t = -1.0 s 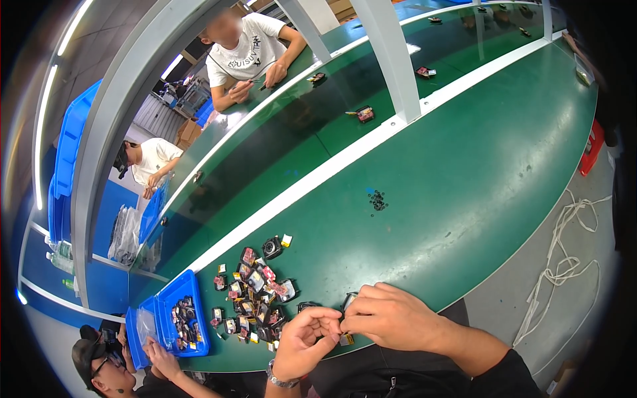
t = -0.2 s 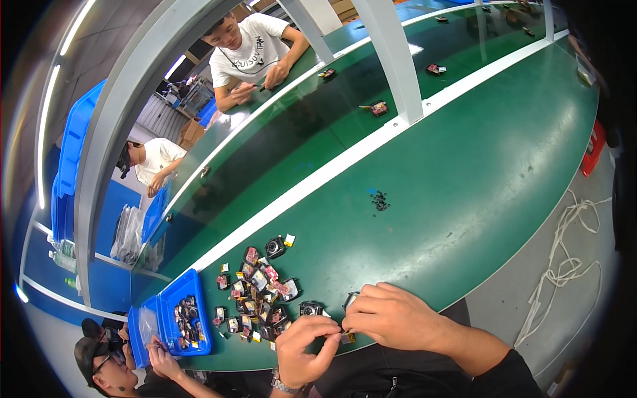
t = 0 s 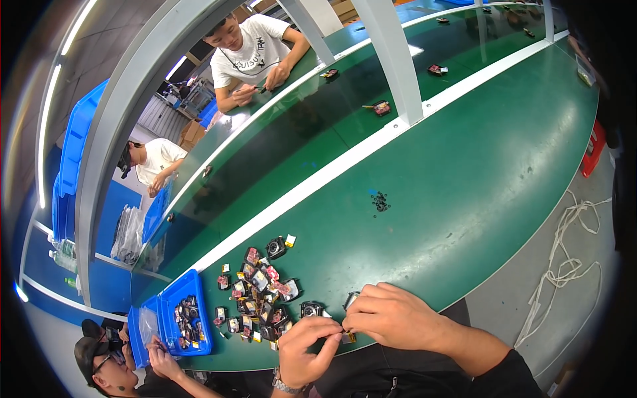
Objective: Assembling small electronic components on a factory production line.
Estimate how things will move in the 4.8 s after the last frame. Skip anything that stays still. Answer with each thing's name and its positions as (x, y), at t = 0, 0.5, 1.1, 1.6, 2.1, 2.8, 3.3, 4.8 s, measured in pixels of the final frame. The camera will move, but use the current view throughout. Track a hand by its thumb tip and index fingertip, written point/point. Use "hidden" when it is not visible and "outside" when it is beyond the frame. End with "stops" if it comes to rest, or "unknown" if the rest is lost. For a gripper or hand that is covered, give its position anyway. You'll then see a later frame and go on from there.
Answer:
small black camera housing with circuit board and battery: (352, 305) (354, 304) (364, 306) (339, 331) (345, 350) (353, 374) (352, 377) (356, 384)
left hand: (338, 335)/(338, 328) (341, 333)/(340, 324) (361, 304)/(363, 283) (340, 339)/(337, 318) (323, 356)/(323, 339) (345, 382)/(346, 367) (349, 388)/(349, 381) (344, 391)/(344, 381)
right hand: (362, 325)/(352, 326) (357, 331)/(355, 326) (378, 323)/(366, 311) (350, 351)/(345, 342) (334, 377)/(333, 369) (361, 383)/(352, 380) (357, 388)/(351, 382) (351, 394)/(347, 387)

